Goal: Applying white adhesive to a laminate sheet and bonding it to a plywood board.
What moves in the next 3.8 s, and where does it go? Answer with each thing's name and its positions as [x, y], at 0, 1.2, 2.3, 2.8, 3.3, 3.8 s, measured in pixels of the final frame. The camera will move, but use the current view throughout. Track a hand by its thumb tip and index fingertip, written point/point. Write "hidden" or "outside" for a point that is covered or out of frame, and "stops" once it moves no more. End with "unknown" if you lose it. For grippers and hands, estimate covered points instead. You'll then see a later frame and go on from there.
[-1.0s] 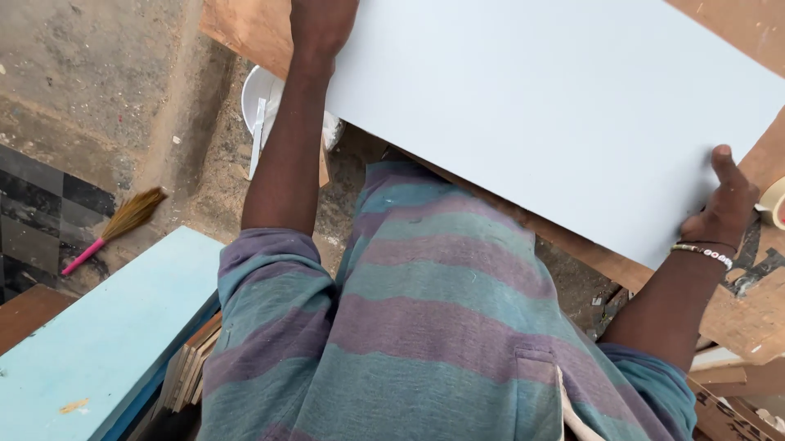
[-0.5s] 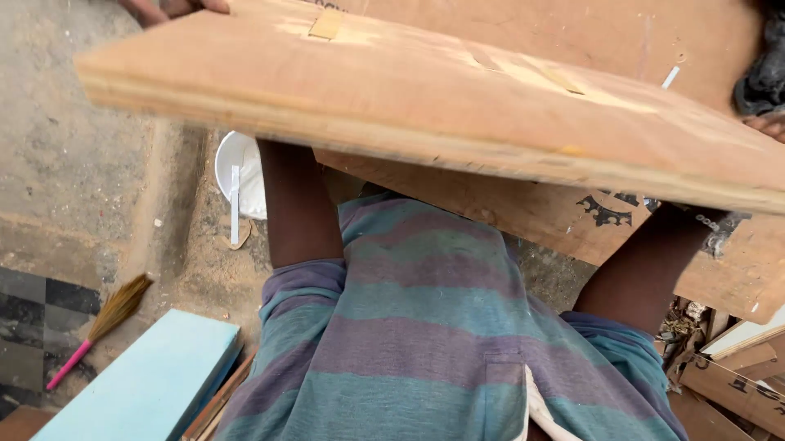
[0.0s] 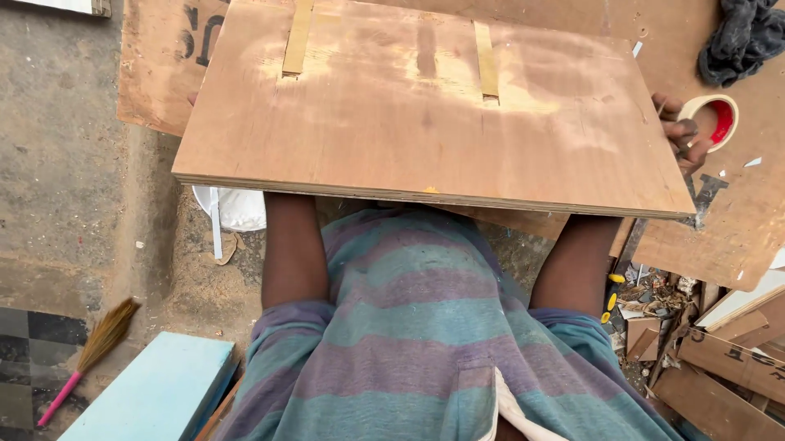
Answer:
left hand: [261, 123]/[291, 91] [276, 181]/[284, 179] [261, 206]/[251, 196] [417, 140]/[404, 150] [407, 161]/[416, 188] [311, 273]/[318, 281]
right hand: [714, 147]/[677, 148] [542, 126]/[594, 98] [334, 173]/[339, 116] [589, 139]/[640, 111] [518, 136]/[443, 125] [353, 198]/[353, 194]

